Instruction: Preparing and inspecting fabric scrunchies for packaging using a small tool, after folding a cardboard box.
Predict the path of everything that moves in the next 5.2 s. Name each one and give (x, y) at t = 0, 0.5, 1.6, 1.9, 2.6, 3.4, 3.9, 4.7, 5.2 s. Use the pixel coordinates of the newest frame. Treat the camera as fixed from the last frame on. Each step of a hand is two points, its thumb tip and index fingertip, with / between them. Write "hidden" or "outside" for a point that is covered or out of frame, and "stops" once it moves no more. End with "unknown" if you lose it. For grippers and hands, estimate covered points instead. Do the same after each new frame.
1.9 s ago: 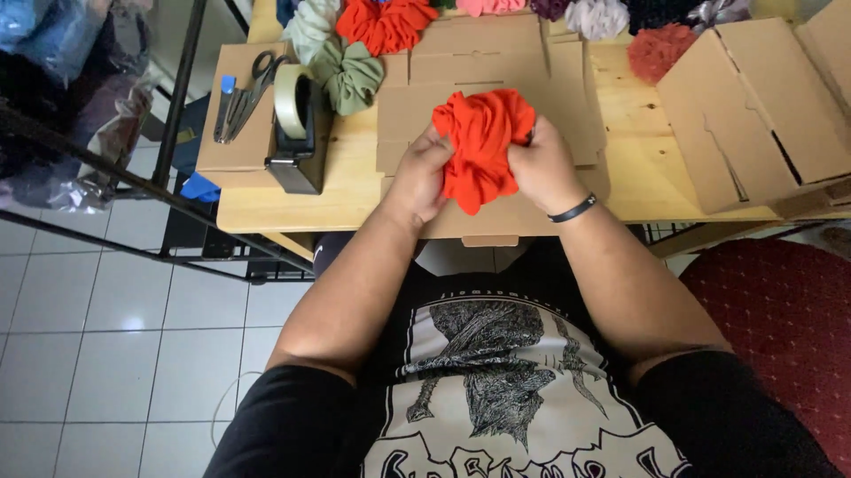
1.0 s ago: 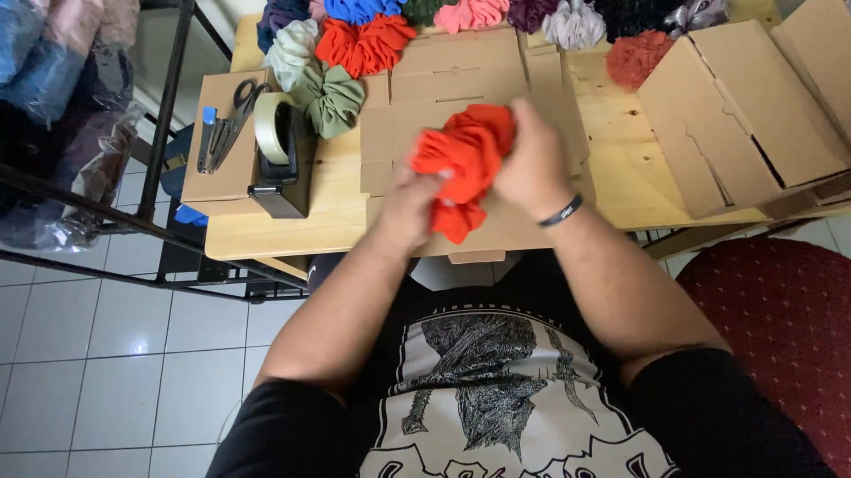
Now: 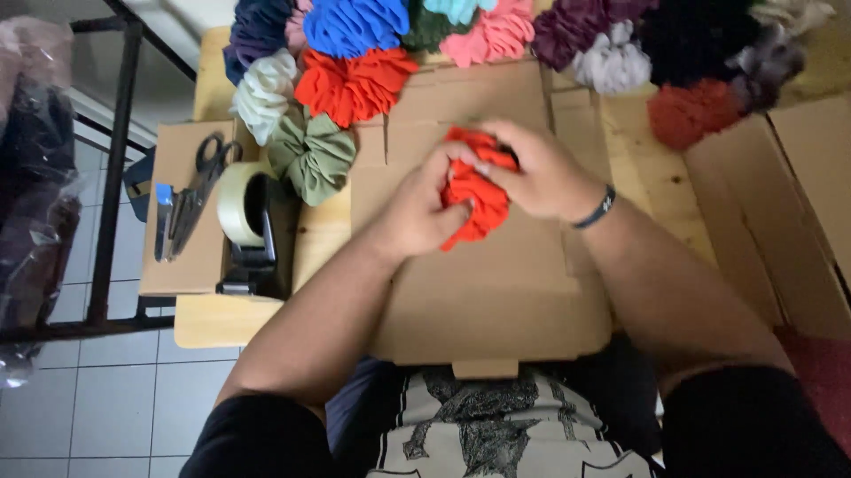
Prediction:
red-orange fabric scrunchie: (476, 183) (478, 176) (457, 141) (458, 155) (457, 152) (470, 161) (457, 146) (458, 148) (471, 160)
small black thread snips: (507, 154) (520, 163) (507, 173) (509, 162) (498, 173) (516, 162) (508, 174) (489, 198) (525, 166)
left hand: (477, 206)/(483, 157) (477, 204)/(461, 165) (464, 187)/(473, 155) (445, 199)/(468, 162) (450, 198)/(461, 150) (480, 210)/(493, 186) (449, 173)/(468, 142) (448, 165)/(469, 137) (473, 201)/(485, 178)
right hand: (475, 163)/(471, 126) (495, 155)/(493, 160) (488, 176)/(470, 138) (488, 163)/(482, 133) (481, 178)/(467, 150) (494, 159)/(495, 153) (475, 193)/(482, 161) (465, 216)/(472, 186) (508, 162)/(494, 153)

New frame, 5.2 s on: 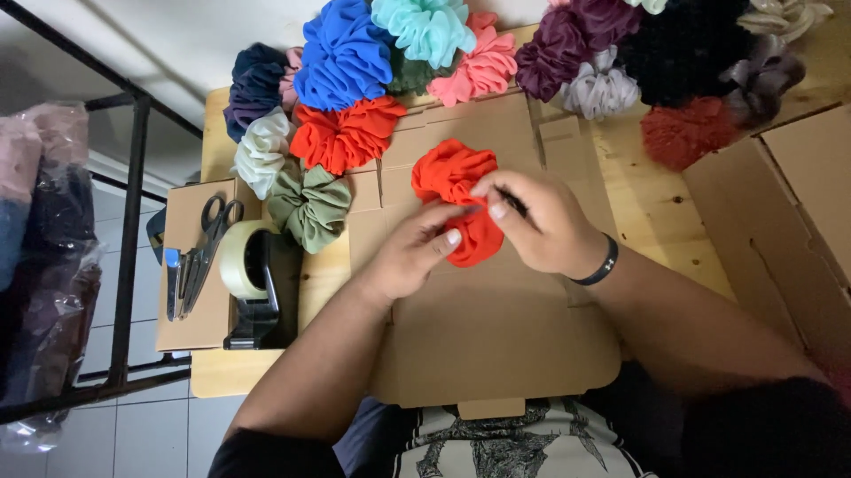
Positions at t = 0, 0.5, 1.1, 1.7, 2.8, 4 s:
red-orange fabric scrunchie: (457, 197) (454, 197) (452, 188) (435, 179) (441, 185) (452, 194)
small black thread snips: (511, 200) (479, 242) (520, 164) (517, 177) (476, 223) (510, 202)
left hand: (463, 235)/(476, 210) (442, 210)/(466, 198) (446, 218)/(461, 209) (420, 196)/(439, 185) (435, 204)/(453, 195) (466, 236)/(479, 211)
right hand: (492, 198)/(478, 189) (468, 241)/(466, 232) (512, 173)/(496, 159) (518, 152)/(492, 154) (469, 224)/(462, 222) (487, 198)/(471, 197)

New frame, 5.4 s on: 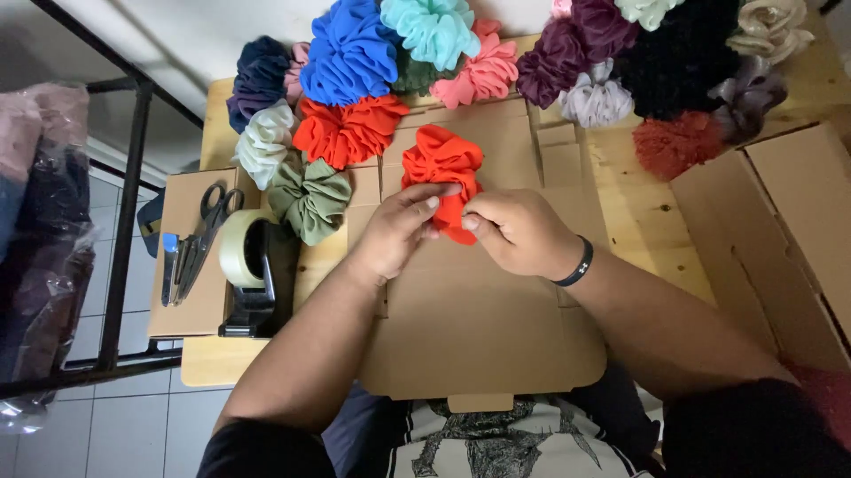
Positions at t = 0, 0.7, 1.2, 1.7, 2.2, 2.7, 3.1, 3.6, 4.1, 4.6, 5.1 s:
red-orange fabric scrunchie: (444, 178) (457, 187) (440, 170) (448, 199) (456, 208) (451, 202) (444, 195) (448, 190) (448, 191) (448, 199) (453, 202)
small black thread snips: hidden (485, 198) (483, 211) (481, 224) (515, 209) (501, 216) (503, 202) (501, 204) (489, 222) (501, 202) (514, 183)
left hand: (441, 202)/(452, 186) (474, 246)/(485, 230) (445, 205)/(454, 188) (442, 193)/(445, 209) (455, 211)/(437, 218) (440, 211)/(447, 191) (452, 211)/(428, 163) (456, 207)/(455, 212) (452, 222)/(463, 192) (458, 222)/(445, 214) (462, 220)/(462, 205)
right hand: (471, 212)/(469, 227) (475, 196)/(478, 195) (462, 214)/(468, 224) (461, 233)/(451, 203) (486, 197)/(472, 203) (479, 221)/(464, 202) (486, 199)/(466, 177) (481, 193)/(464, 184) (467, 231)/(464, 220) (482, 197)/(464, 191) (497, 170)/(483, 169)

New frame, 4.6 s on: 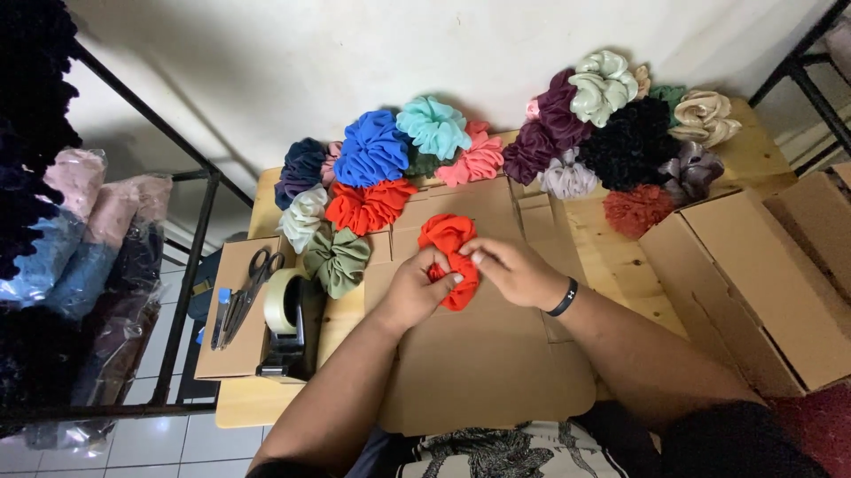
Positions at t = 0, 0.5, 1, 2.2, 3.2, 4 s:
red-orange fabric scrunchie: (451, 258) (454, 259) (454, 263) (461, 263) (469, 258) (457, 250)
small black thread snips: (492, 258) (501, 243) (489, 261) hidden (503, 246) (499, 237)
left hand: (460, 277)/(449, 272) (463, 275)/(462, 262) (460, 277)/(462, 240) (465, 282)/(461, 283) (478, 301)/(473, 286) (465, 284)/(462, 258)
right hand: (476, 255)/(462, 251) (487, 234)/(477, 233) (477, 259)/(459, 254) (484, 252)/(470, 255) (483, 241)/(470, 239) (494, 241)/(492, 237)

